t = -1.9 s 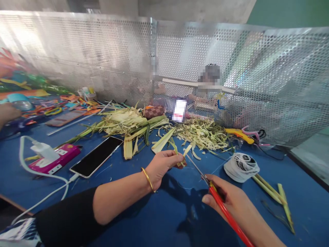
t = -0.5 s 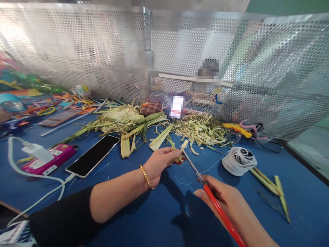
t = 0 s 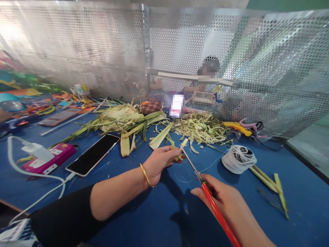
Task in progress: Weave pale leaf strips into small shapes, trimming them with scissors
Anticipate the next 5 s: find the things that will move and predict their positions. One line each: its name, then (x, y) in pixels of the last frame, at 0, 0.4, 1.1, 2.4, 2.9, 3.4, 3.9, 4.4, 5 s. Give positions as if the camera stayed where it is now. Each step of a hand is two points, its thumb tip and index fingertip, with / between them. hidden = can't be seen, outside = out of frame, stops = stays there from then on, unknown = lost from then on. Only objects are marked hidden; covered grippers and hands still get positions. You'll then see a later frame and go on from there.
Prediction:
red and yellow handled scissors: (204, 185) (204, 186) (216, 177) (224, 182) (210, 182) (212, 182) (212, 182) (212, 182) (206, 185)
small woven leaf shape: (179, 154) (180, 155) (193, 170) (176, 145) (171, 142) (176, 143) (176, 143) (176, 143) (164, 134)
left hand: (183, 151)/(181, 154) (184, 150)/(182, 154) (198, 164)/(193, 169) (179, 144)/(179, 147) (174, 139)/(175, 142) (177, 142)/(178, 145) (178, 143)/(179, 145) (177, 143)/(177, 144) (166, 133)/(166, 134)
right hand: (192, 188)/(194, 184) (191, 189)/(196, 186) (196, 181)/(200, 165) (209, 190)/(207, 167) (200, 189)/(201, 173) (201, 186)/(202, 171) (201, 186)/(201, 172) (201, 185)/(201, 174) (204, 192)/(199, 178)

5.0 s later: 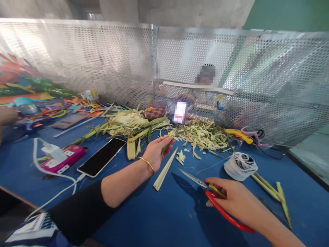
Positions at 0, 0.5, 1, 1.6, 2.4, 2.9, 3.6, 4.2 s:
red and yellow handled scissors: (210, 189) (210, 159) (213, 151) (213, 164) (213, 183) (204, 192) stops
small woven leaf shape: (169, 139) (169, 135) (168, 136) (169, 138) (176, 148) (192, 142) (203, 152) (201, 153)
left hand: (171, 138)/(171, 139) (171, 138)/(170, 139) (171, 140)/(170, 141) (171, 141)/(171, 142) (180, 147)/(179, 146) (195, 141)/(194, 141) (202, 156)/(204, 157) (200, 156)/(202, 158)
right hand: (208, 196)/(202, 183) (205, 160)/(207, 163) (211, 161)/(214, 163) unknown

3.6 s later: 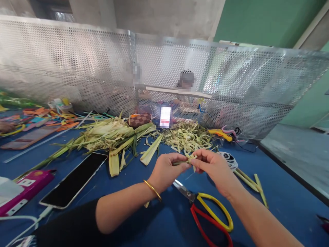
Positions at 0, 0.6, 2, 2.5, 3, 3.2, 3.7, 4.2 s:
left hand: (189, 163)/(191, 163) (188, 164)/(190, 165) (188, 158)/(184, 168) (187, 161)/(183, 169) (187, 159)/(186, 167) (185, 158)/(183, 167) (187, 163)/(186, 164) (187, 156)/(188, 165)

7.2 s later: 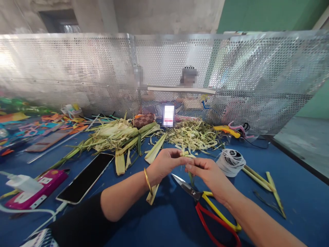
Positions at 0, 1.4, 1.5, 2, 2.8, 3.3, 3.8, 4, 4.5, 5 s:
small woven leaf shape: (188, 157) (182, 158) (182, 157) (181, 156) (181, 156) (176, 152) (184, 160) (181, 160) (182, 163) (175, 160)
left hand: (194, 159)/(187, 164) (190, 155)/(184, 160) (189, 154)/(182, 159) (190, 156)/(182, 160) (182, 153)/(180, 157) (181, 148)/(176, 153) (190, 154)/(183, 161) (190, 155)/(183, 160) (189, 157)/(183, 160) (166, 132)/(173, 143)
right hand: (185, 166)/(187, 173) (184, 165)/(187, 171) (185, 164)/(188, 171) (190, 165)/(192, 169) (190, 163)/(194, 169) (202, 153)/(199, 149) (184, 164)/(185, 173) (183, 166)/(185, 174) (183, 165)/(182, 171) (179, 177)/(182, 183)

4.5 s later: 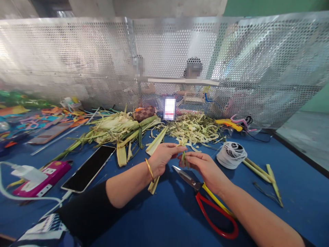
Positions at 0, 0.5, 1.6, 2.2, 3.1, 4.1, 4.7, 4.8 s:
small woven leaf shape: (183, 155) (176, 152) hidden hidden hidden hidden hidden hidden
tapered pale husk leaf: (154, 185) (154, 185) (157, 174) (186, 174) (186, 168) (186, 192) (189, 200) (189, 199)
left hand: (190, 149)/(184, 152) (167, 125)/(174, 135) (166, 166)/(157, 165) (194, 169)/(182, 170) (186, 166)/(183, 167) (195, 177)/(191, 171) (193, 170)/(181, 169) (194, 171)/(182, 171)
right hand: (183, 157)/(182, 163) (180, 168)/(182, 174) (186, 173)/(184, 174) (180, 180)/(184, 182) (188, 170)/(188, 175) (188, 175)/(186, 172) (186, 178)/(193, 178) (186, 178)/(191, 177)

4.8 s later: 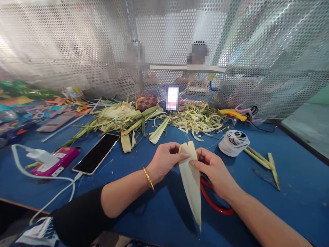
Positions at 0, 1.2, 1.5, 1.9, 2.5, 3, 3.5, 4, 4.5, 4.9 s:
red and yellow handled scissors: (203, 184) (203, 184) (202, 174) (201, 176) (214, 158) (212, 164) (213, 166) (213, 166) (210, 164) (203, 169)
tapered pale husk leaf: (191, 178) (175, 172) (168, 164) (166, 162) (166, 158) (168, 162) (168, 164) (167, 163) (171, 166) (179, 169)
left hand: (195, 155)/(184, 156) (190, 153)/(187, 156) (180, 146)/(180, 146) (179, 142)/(180, 146) (179, 142)/(178, 144) (183, 148)/(183, 149) (185, 150)/(184, 152) (186, 150)/(183, 152) (181, 143)/(180, 145) (182, 145)/(182, 144)
right hand: (188, 161)/(193, 162) (200, 149)/(205, 156) (220, 189)/(210, 176) (221, 191)/(200, 166) (212, 169)/(207, 150) (207, 173)/(201, 159) (206, 175)/(200, 160) (207, 175)/(200, 162) (210, 170)/(206, 157) (212, 171)/(202, 165)

